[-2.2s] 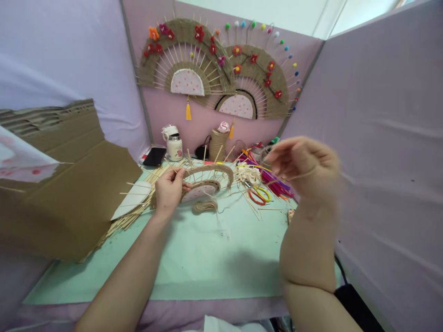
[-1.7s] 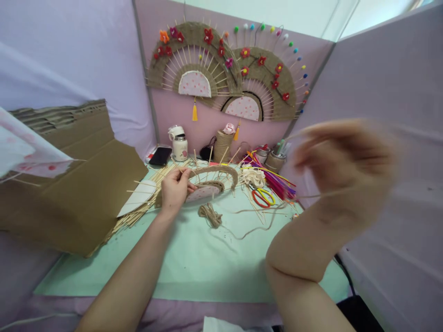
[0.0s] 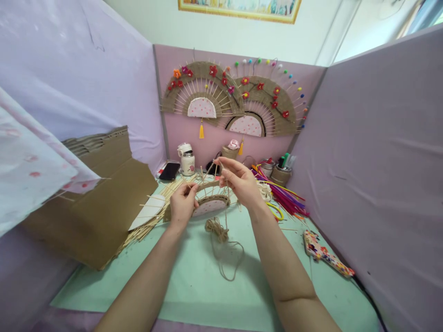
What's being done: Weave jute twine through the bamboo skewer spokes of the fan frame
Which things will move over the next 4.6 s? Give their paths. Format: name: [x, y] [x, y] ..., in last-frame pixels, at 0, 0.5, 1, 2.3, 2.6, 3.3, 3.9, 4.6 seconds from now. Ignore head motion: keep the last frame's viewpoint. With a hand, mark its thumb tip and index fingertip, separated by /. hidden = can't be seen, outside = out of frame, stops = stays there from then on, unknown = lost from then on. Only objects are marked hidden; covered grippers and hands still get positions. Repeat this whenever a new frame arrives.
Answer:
woven fan frame with bamboo spokes: [206, 197] [208, 197] [208, 197] [214, 193] [215, 193] [215, 191] stops
left hand: [198, 185]/[198, 187] [198, 185]/[198, 187] [196, 184]/[188, 177] [218, 178]/[220, 182] [218, 176]/[219, 183] [218, 175]/[219, 180] [222, 171]/[218, 153] [222, 167]/[224, 171]
right hand: [224, 171]/[221, 160] [229, 173]/[227, 173] [231, 189]/[229, 192] [239, 178]/[237, 179] [240, 169]/[240, 172] [246, 167]/[245, 167] [243, 184]/[244, 188] [249, 181]/[250, 186]

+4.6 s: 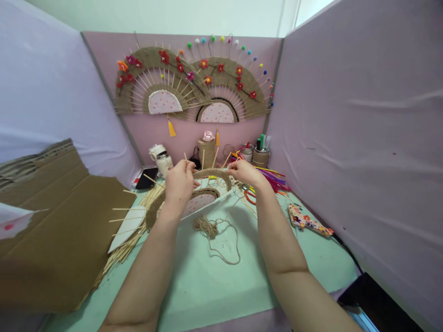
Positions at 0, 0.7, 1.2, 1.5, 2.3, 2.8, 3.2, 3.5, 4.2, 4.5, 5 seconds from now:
woven fan frame with bamboo spokes: [194, 189] [194, 189] [205, 196] [201, 198] [202, 197] [201, 195] [200, 194] stops
bundle of jute twine: [206, 227] [203, 227] [207, 226] [214, 230] [213, 229] [214, 229] [216, 227] [214, 228] stops
left hand: [193, 165]/[198, 168] [197, 157]/[200, 164] [205, 168]/[202, 169] [230, 176]/[229, 169] [227, 180]/[227, 180] [226, 180]/[229, 175] [226, 179]/[228, 180] [225, 179]/[227, 180] [223, 179]/[224, 165] stops
right hand: [227, 172]/[229, 177] [231, 180]/[234, 187] [236, 190]/[238, 197] [238, 190]/[238, 196] [244, 185]/[244, 191] [246, 181]/[247, 188] [262, 175]/[264, 173] [262, 176]/[261, 172] [245, 194]/[246, 198] stops

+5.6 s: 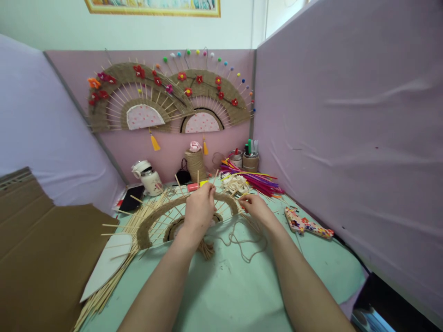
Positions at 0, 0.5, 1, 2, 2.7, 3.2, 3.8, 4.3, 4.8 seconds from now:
woven fan frame with bamboo spokes: [184, 213] [181, 209] [179, 211] [173, 207] [176, 208] [186, 192] [206, 172] [200, 169] [190, 165]
left hand: [213, 189]/[216, 192] [198, 181]/[200, 183] [191, 180]/[193, 182] [178, 175]/[180, 177] [173, 176]/[177, 178] unknown
right hand: [241, 202]/[238, 204] [242, 191]/[243, 192] [255, 185]/[253, 186] [232, 200]/[231, 202] [219, 214]/[214, 206] [214, 216]/[209, 219] [235, 196]/[233, 207] [236, 203]/[237, 209] [241, 201]/[236, 203]

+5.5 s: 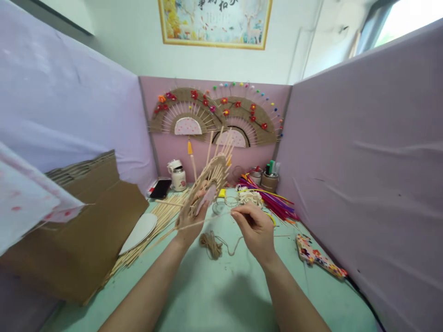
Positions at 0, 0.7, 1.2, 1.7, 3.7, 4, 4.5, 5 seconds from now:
woven fan frame with bamboo spokes: [205, 187] [189, 194] [194, 190] [212, 177] [207, 180] stops
bundle of jute twine: [210, 244] [193, 248] [199, 248] hidden [190, 246] [193, 246] stops
left hand: [209, 202]/[208, 193] [194, 207]/[192, 194] [188, 205]/[185, 186] [200, 177]/[209, 168] [189, 170]/[197, 171] [187, 171]/[192, 169] [194, 178]/[195, 169] [194, 176]/[198, 175]
right hand: [234, 213]/[233, 216] [189, 184]/[191, 187] [203, 178]/[203, 179] unknown

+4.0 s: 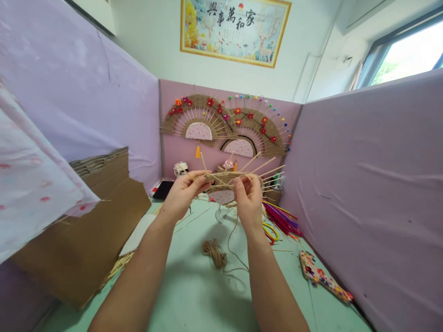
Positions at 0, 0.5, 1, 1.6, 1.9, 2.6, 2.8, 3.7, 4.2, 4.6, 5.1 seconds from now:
bundle of jute twine: [217, 254] [215, 253] [217, 252] [225, 253] [225, 253] [218, 253] [218, 253] [219, 252] [221, 252] [225, 251] [231, 250]
left hand: [207, 176]/[210, 174] [213, 184]/[212, 174] [213, 181]/[215, 180] [216, 182]/[216, 183] [211, 179]/[212, 179] [198, 173]/[198, 175] [196, 172]/[196, 174] [196, 173]/[194, 174] [196, 173]/[195, 173] [198, 171]/[197, 173] [188, 169]/[184, 171]

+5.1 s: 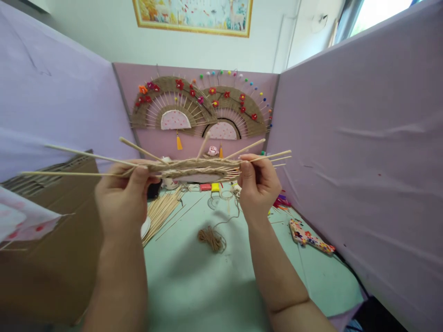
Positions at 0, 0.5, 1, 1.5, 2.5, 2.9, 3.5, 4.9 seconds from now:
woven fan frame with bamboo spokes: [196, 170] [216, 187] [214, 196] [208, 199] stops
left hand: [149, 165]/[147, 167] [185, 195]/[175, 201] [197, 188]/[193, 180] [198, 189]/[196, 191] [193, 193]/[190, 199] [195, 192]/[193, 193] [194, 189]/[191, 190] unknown
right hand: [246, 165]/[238, 158] [222, 166]/[218, 170] [202, 180]/[200, 183] [201, 181]/[200, 178] [184, 188]/[178, 174] [201, 173]/[200, 161] [232, 180]/[226, 183] [209, 182]/[206, 181]

